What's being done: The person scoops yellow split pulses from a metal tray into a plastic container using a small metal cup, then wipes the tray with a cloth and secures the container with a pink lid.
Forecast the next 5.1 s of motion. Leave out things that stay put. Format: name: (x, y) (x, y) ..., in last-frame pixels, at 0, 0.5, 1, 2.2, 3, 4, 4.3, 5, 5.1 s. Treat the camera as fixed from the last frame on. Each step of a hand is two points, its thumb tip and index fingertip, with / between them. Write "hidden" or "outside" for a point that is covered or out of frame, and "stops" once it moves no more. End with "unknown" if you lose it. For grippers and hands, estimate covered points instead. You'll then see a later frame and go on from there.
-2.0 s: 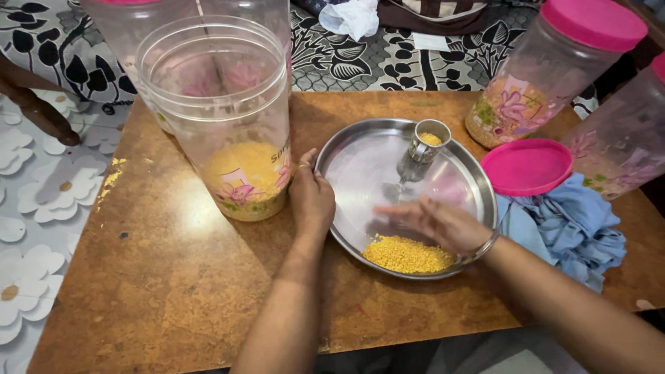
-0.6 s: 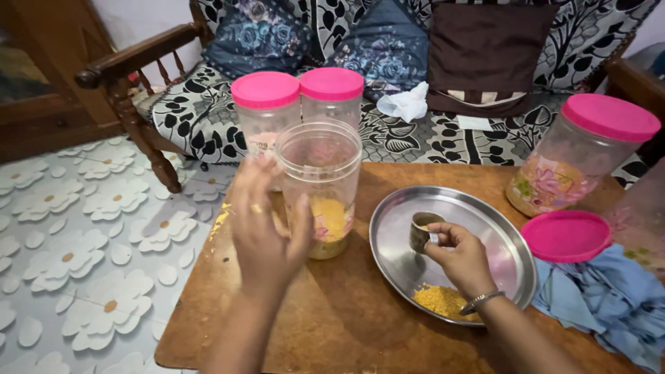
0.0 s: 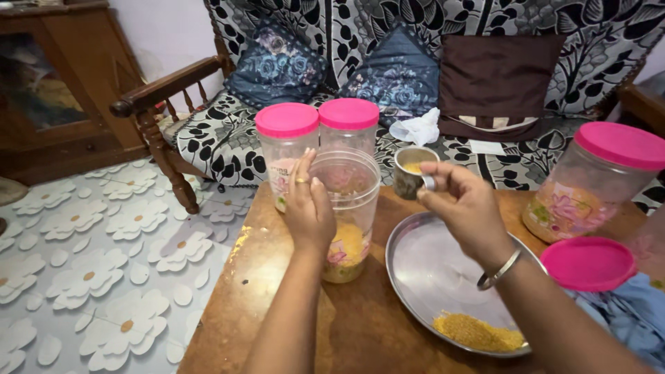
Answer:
small metal cup: (415, 172) (364, 137) (346, 151) (553, 240) (544, 238) stops
round steel tray: (468, 283) (468, 283) (468, 283) (468, 283) (461, 284) (451, 284) (450, 281) (453, 280) (455, 283)
left hand: (315, 182)/(313, 153) (315, 180)/(310, 152) (317, 180)/(311, 152) (322, 196)/(300, 174) (387, 290)/(391, 266) (381, 292)/(390, 272) stops
right hand: (422, 194)/(421, 169) (387, 169)/(371, 156) (376, 184)/(364, 182) (542, 257)/(549, 249) (539, 257)/(547, 247) (521, 305)/(546, 289) (522, 306)/(526, 288) (517, 313)/(539, 279) (519, 316)/(537, 281)

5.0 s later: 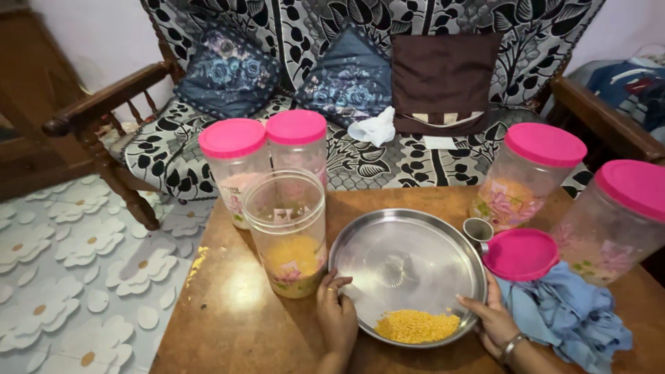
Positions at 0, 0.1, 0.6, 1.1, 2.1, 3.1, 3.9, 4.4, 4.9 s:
round steel tray: (407, 277) (409, 280) (430, 266) (452, 188) (372, 108) (358, 102) (354, 103) (353, 103) (350, 107)
open clear plastic container with flower print: (290, 235) (290, 235) (290, 235) (297, 234) (354, 260) stops
left hand: (343, 300)/(349, 282) (344, 299)/(348, 282) (339, 282)/(323, 263) (266, 207)/(251, 187) (283, 173)/(304, 166) (258, 149)/(288, 153) (255, 148)/(286, 157) (255, 148)/(285, 157) (236, 164)/(281, 160)
right hand: (462, 302)/(480, 268) (465, 304)/(479, 270) (487, 295)/(490, 262) (521, 221)/(538, 183) (440, 144)/(464, 96) (424, 146)/(412, 168) (369, 176)/(365, 189) (373, 181)/(366, 190) (323, 210)/(311, 201)

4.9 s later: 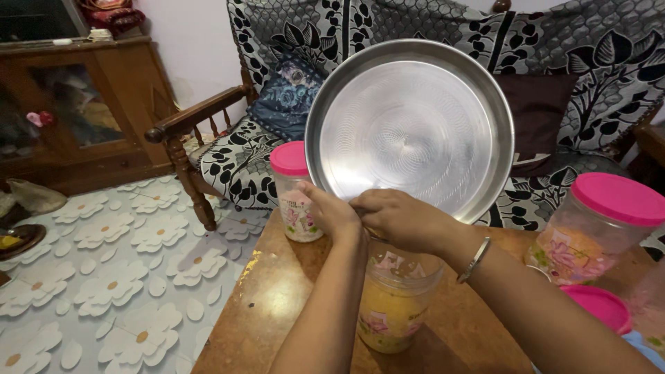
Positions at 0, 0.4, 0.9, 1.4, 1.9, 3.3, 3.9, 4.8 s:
right hand: (372, 236)/(361, 226) (410, 232)/(370, 232) (392, 240)/(359, 225) (423, 225)/(386, 212) (439, 170)/(408, 199) (416, 181)/(395, 212) (397, 220)/(374, 231) (411, 197)/(384, 224)

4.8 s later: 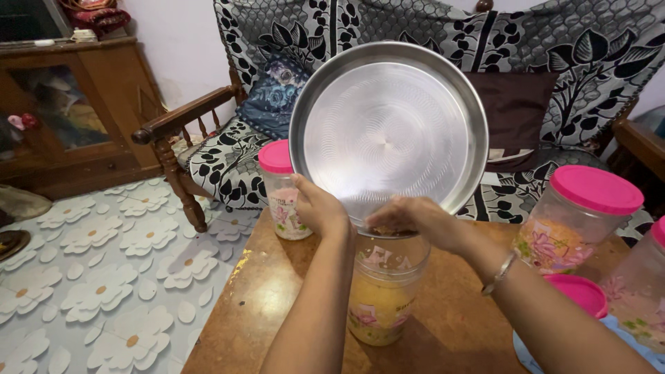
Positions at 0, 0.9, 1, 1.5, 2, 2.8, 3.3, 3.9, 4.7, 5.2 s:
round steel tray: (388, 140) (388, 139) (388, 139) (387, 140) (386, 138) (387, 140) (387, 140) (385, 139) (384, 138) (421, 159)
left hand: (292, 174)/(320, 177) (292, 174)/(322, 179) (291, 174)/(319, 178) (291, 174)/(319, 177) (292, 174)/(321, 181) (291, 174)/(320, 179) (293, 174)/(322, 180) (292, 173)/(324, 179) (292, 173)/(321, 174) (341, 170)/(352, 173)
right hand: (398, 194)/(373, 221) (398, 199)/(373, 224) (399, 198)/(374, 225) (396, 210)/(373, 224) (387, 236)/(372, 229) (397, 234)/(387, 204) (396, 236)/(395, 213) (401, 236)/(410, 215) (475, 225)/(467, 214) (502, 187)/(481, 177)

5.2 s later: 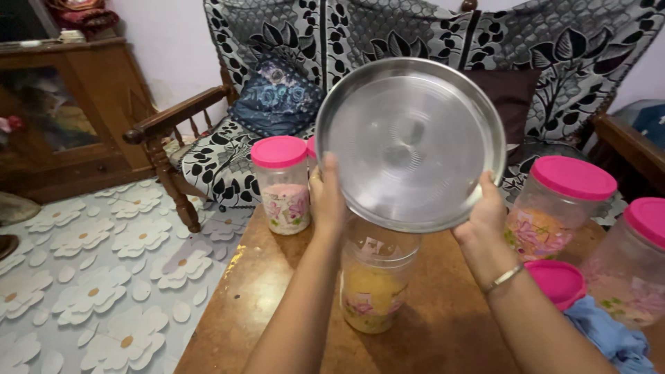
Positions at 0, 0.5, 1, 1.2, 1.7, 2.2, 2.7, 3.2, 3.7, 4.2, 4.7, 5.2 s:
round steel tray: (409, 144) (474, 190) (429, 246) (418, 267) (407, 292) (399, 276) (398, 274) (398, 274) (398, 274) (398, 274) (402, 275) (404, 274)
open clear plastic container with flower print: (376, 274) (366, 264) (293, 257) (291, 252) stops
light blue cloth: (608, 335) (608, 335) (608, 335) (608, 335) (608, 335) (608, 335) (608, 335) (519, 324) (564, 365) (514, 351) (400, 308) (407, 333)
loose pink plastic lid: (554, 284) (554, 284) (554, 284) (554, 284) (554, 284) (554, 284) (554, 284) (554, 284) (548, 296) (507, 293) stops
left hand: (333, 155)/(344, 159) (388, 250)/(331, 178) (312, 238)/(257, 177) (323, 242)/(280, 199) (363, 300)/(357, 282) (361, 300)/(352, 277) (360, 300)/(352, 274) (362, 301)/(353, 275) (361, 301)/(352, 276) (360, 302)/(352, 274) (359, 298)/(350, 270) (363, 294)/(349, 266)
right hand: (488, 172)/(469, 164) (542, 229)/(526, 218) (500, 261)/(483, 256) (488, 275)/(468, 274) (471, 287)/(456, 289) (469, 272)/(461, 272) (476, 275)/(476, 268) (542, 309)/(604, 297) (597, 346)/(617, 326) (579, 343)/(572, 307) (437, 326)/(441, 299) (394, 334)/(390, 312)

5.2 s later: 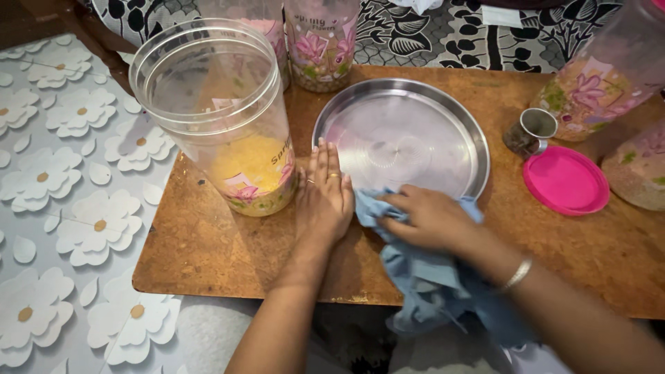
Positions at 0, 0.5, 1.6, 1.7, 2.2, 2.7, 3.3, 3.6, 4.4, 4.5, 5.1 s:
light blue cloth: (431, 265) (488, 230) (411, 223) (409, 218) (394, 187) (433, 222) (474, 208) (437, 222) (439, 197) (435, 199) (388, 225)
left hand: (346, 179)/(329, 144) (342, 182)/(322, 144) (341, 188)/(317, 139) (340, 187)/(316, 138) (337, 188)/(318, 136) (346, 177)/(312, 140) (336, 186)/(315, 138) (337, 184)/(316, 140) (334, 183)/(317, 141) (334, 182)/(318, 141) (337, 183)/(308, 140)
right hand: (384, 224)/(380, 199) (436, 167)/(438, 151) (358, 181)/(342, 157) (368, 154)/(362, 130) (369, 119)/(370, 99) (371, 208)/(353, 190) (422, 184)/(410, 176) (377, 212)/(354, 198) (421, 133)/(426, 109) (423, 140)/(432, 117) (354, 204)/(344, 178)

